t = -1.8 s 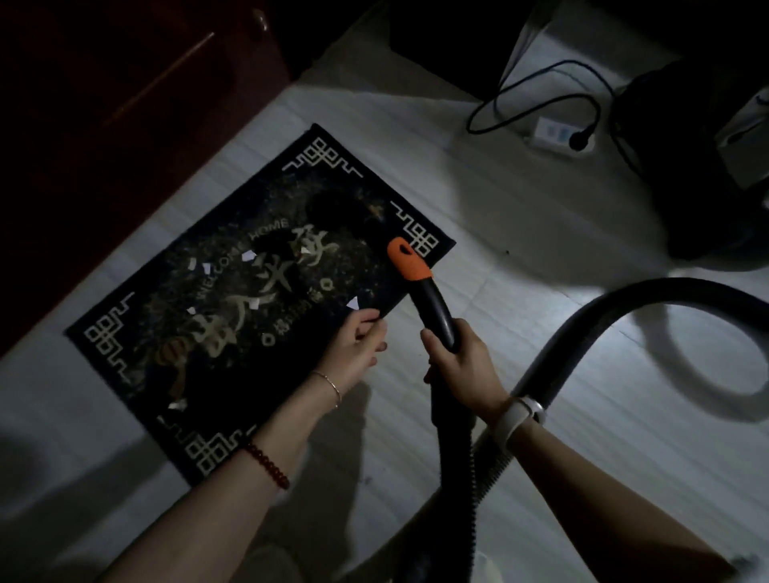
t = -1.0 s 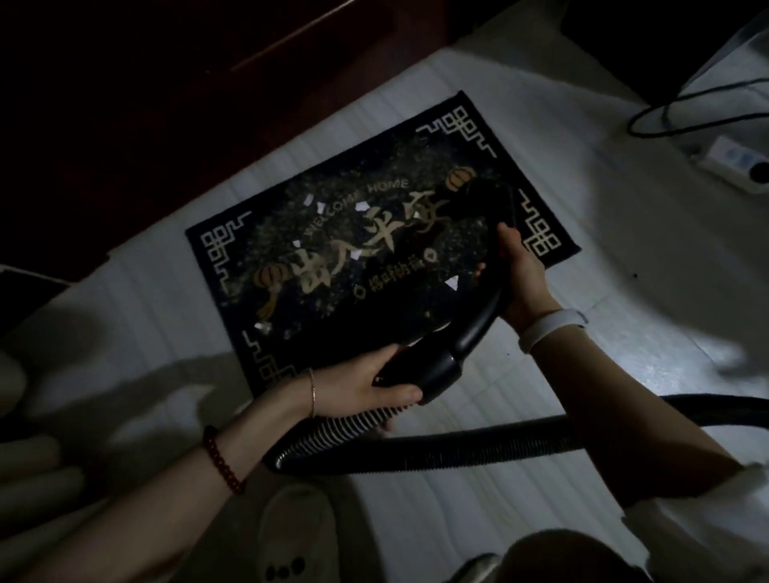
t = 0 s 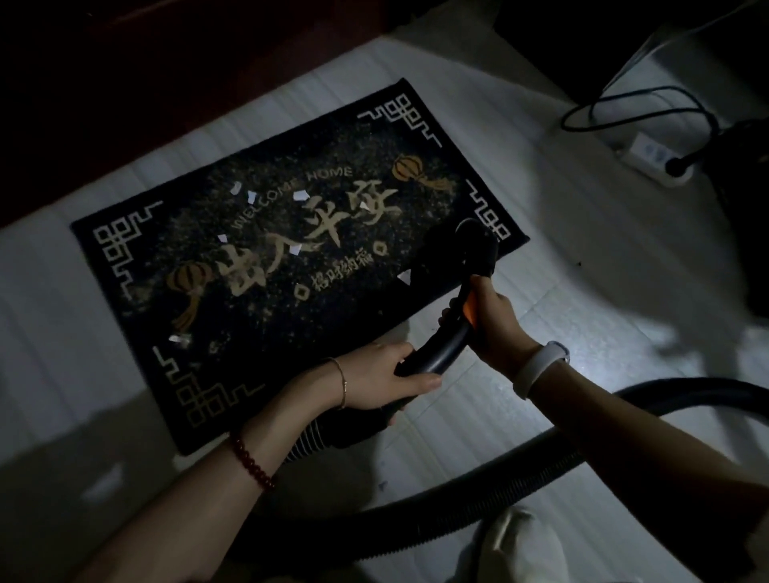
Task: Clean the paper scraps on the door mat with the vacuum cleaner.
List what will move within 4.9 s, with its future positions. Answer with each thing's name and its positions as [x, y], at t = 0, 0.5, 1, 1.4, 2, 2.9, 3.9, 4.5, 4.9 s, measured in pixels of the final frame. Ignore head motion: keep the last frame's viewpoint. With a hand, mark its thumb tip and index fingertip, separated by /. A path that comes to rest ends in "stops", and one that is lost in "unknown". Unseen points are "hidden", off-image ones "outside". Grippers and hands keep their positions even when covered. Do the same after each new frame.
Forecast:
black vacuum hose and nozzle with orange collar: [451, 340] [452, 310] [464, 295] [468, 341] [433, 380] [411, 348] [468, 154] hidden hidden
black door mat with gold lettering: [297, 250] [297, 250] [297, 250] [297, 250] [304, 249] [291, 205] stops
left hand: [444, 377]/[421, 380] [449, 341]/[433, 354] [461, 312]/[431, 333] [423, 328]/[415, 328] [349, 352]/[344, 304] [352, 299]/[346, 254] [452, 188]/[417, 236] unknown
right hand: [467, 276]/[455, 289] [462, 244]/[453, 254] [479, 231]/[473, 242] [489, 276]/[480, 286] [452, 318]/[449, 325] [415, 286]/[417, 292] [467, 88]/[478, 95] unknown

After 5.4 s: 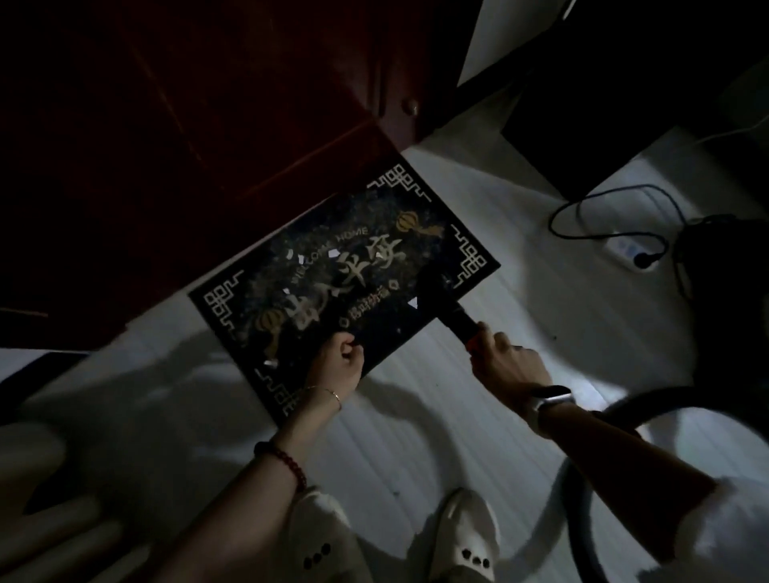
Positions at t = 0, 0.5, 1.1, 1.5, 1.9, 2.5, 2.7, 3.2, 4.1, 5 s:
black vacuum hose and nozzle with orange collar: [501, 367] [481, 366] [500, 369] [481, 357] [483, 356] [483, 364] [482, 371] [484, 367] [477, 346] [472, 347]
left hand: [358, 343]/[353, 336] [385, 350]/[368, 319] [387, 347]/[371, 322] [388, 347]/[369, 316] stops
right hand: [474, 345]/[480, 321] [451, 362]/[451, 340] [468, 364]/[482, 336] [455, 352]/[463, 327] [458, 353]/[462, 329] [458, 361]/[467, 335] [461, 376]/[467, 338] [463, 365]/[473, 340] [456, 343]/[466, 335] [464, 354]/[472, 345]

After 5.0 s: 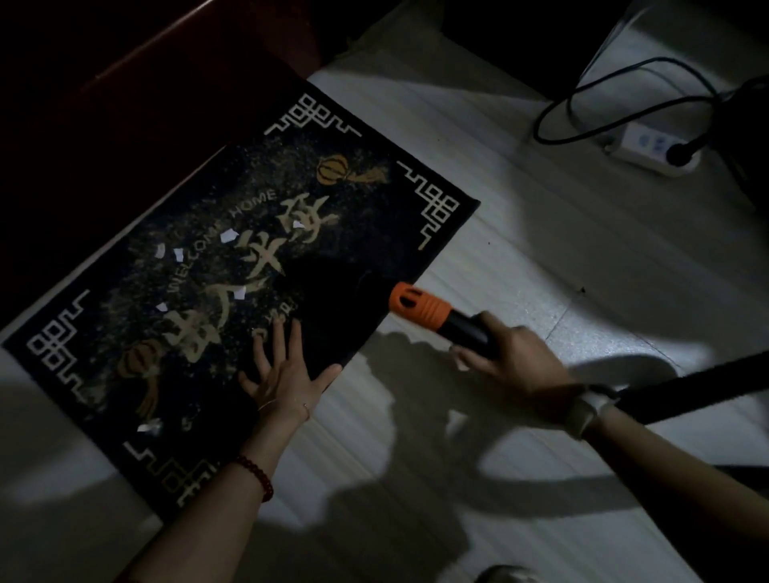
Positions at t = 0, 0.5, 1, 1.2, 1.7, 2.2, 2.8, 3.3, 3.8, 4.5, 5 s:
black vacuum hose and nozzle with orange collar: [464, 331] [510, 261] [500, 241] [448, 279] [442, 254] [442, 207] [443, 199] [461, 256] [421, 236] [382, 201] [345, 181]
left hand: [336, 360]/[292, 318] [337, 361]/[293, 319] [337, 362]/[292, 317] [339, 362]/[287, 309] [340, 363]/[291, 311] [340, 363]/[292, 310] [339, 364]/[291, 310] [338, 365]/[291, 312] [340, 365]/[291, 306] [339, 373]/[302, 305] [340, 373]/[303, 305]
right hand: [454, 345]/[463, 327] [488, 273]/[501, 272] [483, 252]/[495, 254] [435, 292]/[452, 290] [424, 267]/[438, 264] [419, 219]/[437, 218] [422, 212]/[438, 212] [442, 273]/[455, 273] [399, 248]/[416, 246] [362, 216]/[387, 212] [326, 193]/[350, 189]

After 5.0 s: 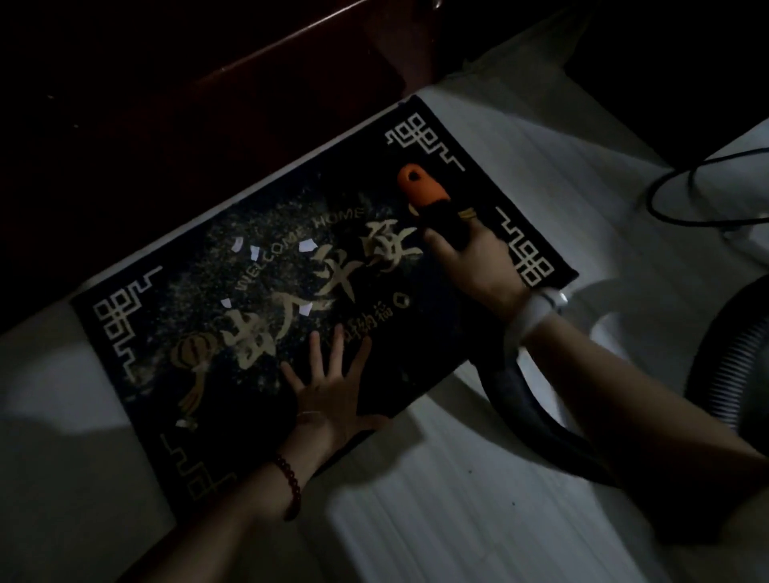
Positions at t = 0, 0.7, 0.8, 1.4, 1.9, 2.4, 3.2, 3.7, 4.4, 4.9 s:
black vacuum hose and nozzle with orange collar: [447, 222] [444, 282] [436, 277] [415, 249] [441, 253] [475, 286] [483, 296] [491, 342] [538, 344] [531, 355]
left hand: [389, 416]/[365, 334] [384, 413]/[365, 333] [385, 414]/[364, 333] [389, 414]/[365, 334] [388, 413]/[365, 333] [392, 414]/[366, 330] [393, 413]/[366, 331] [392, 412]/[366, 331] [393, 411]/[365, 329] [393, 411]/[342, 327]
right hand: [426, 233]/[447, 229] [422, 301]/[448, 296] [418, 290]/[445, 288] [395, 262]/[417, 255] [422, 265]/[442, 258] [454, 296]/[475, 298] [462, 312]/[481, 309] [470, 357]/[493, 348] [493, 321]/[509, 267] [496, 332]/[517, 278]

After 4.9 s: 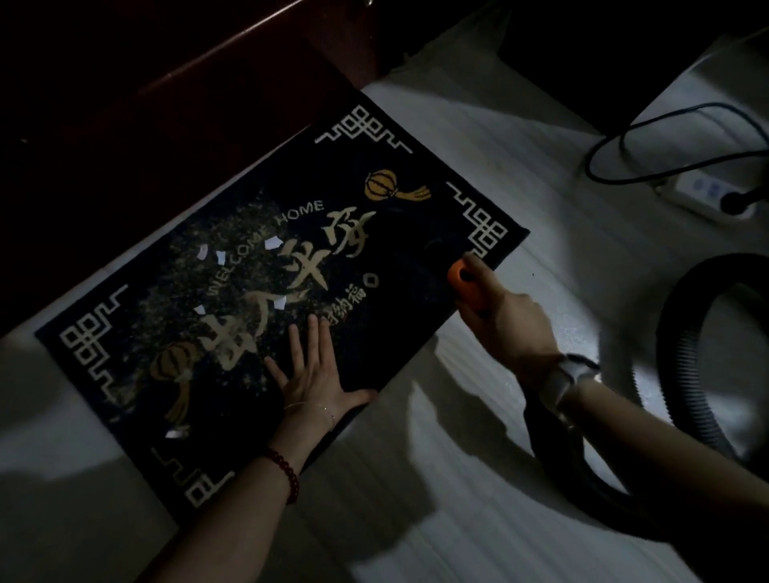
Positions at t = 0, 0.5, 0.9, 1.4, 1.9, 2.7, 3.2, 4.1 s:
black vacuum hose and nozzle with orange collar: [494, 313] [458, 350] [441, 370] [461, 416] [467, 451] [394, 558] outside outside
left hand: [377, 390]/[318, 317] [379, 390]/[322, 316] [279, 483]/[227, 420] [262, 508]/[240, 423] [251, 512]/[229, 434] [226, 520]/[196, 452] [216, 531]/[143, 463] [209, 540]/[141, 463]
right hand: [460, 296]/[473, 244] [425, 331]/[429, 275] [396, 357]/[411, 307] [411, 404]/[426, 345] [417, 433]/[440, 382] [346, 544]/[361, 466] outside/[275, 542] outside/[265, 504]

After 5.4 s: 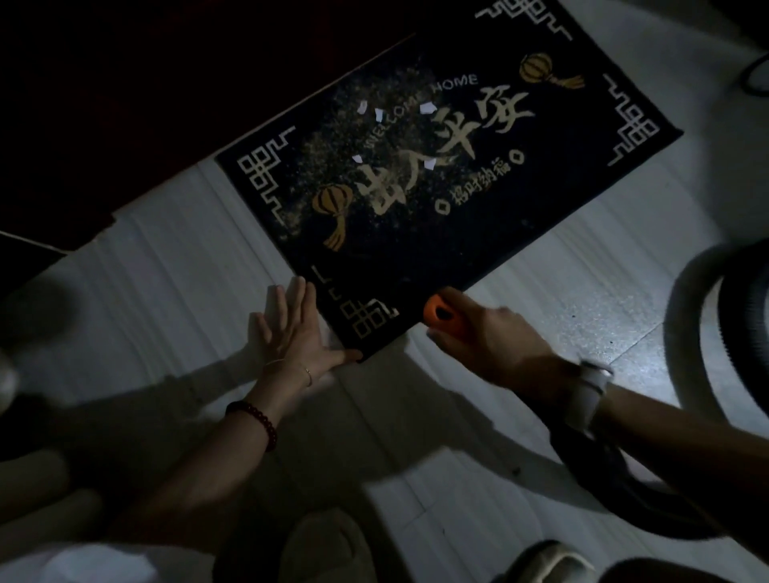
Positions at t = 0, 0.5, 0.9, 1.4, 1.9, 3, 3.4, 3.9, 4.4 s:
black vacuum hose and nozzle with orange collar: [477, 339] [384, 233] [417, 250] [411, 276] [468, 343] [613, 340] [667, 309] [683, 281] [549, 301]
left hand: [363, 350]/[307, 278] [364, 353]/[307, 279] [361, 352]/[306, 278] [362, 348]/[305, 277] [366, 348]/[288, 286] [367, 334]/[314, 277] [368, 331]/[355, 272] [428, 299]/[392, 234] [418, 302]/[361, 241]
right hand: [429, 325]/[434, 279] [337, 214]/[348, 179] [365, 234]/[373, 210] [364, 258]/[370, 222] [418, 338]/[416, 290] [565, 320]/[584, 275] [618, 274]/[639, 245] [644, 246]/[664, 219] [506, 281]/[515, 240]

